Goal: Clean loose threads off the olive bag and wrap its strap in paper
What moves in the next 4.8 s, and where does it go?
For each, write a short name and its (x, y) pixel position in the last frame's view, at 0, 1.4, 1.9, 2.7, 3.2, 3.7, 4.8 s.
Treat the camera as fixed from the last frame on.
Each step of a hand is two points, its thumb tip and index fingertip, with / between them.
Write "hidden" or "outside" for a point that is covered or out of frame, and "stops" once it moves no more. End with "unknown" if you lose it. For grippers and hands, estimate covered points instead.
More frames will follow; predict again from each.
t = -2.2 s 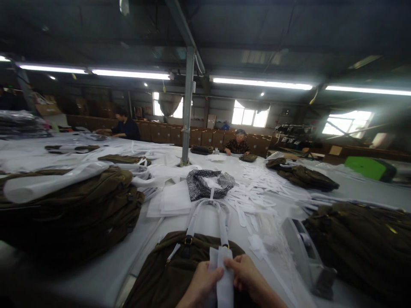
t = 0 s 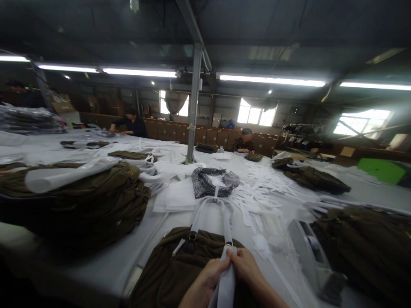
right hand: (229, 249)/(229, 264) (331, 261)/(330, 268) (341, 284)/(342, 298) (234, 254)/(236, 265) (230, 255)/(235, 268) (231, 256)/(237, 250) (234, 263)/(233, 264)

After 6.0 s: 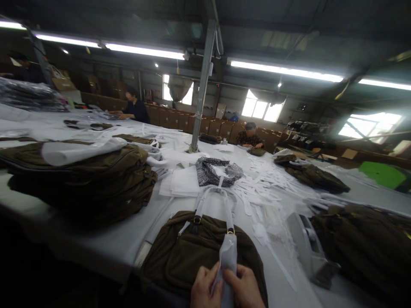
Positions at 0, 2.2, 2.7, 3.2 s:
right hand: (225, 271)/(222, 276) (221, 262)/(222, 276) (227, 255)/(224, 274) (222, 258)/(223, 272)

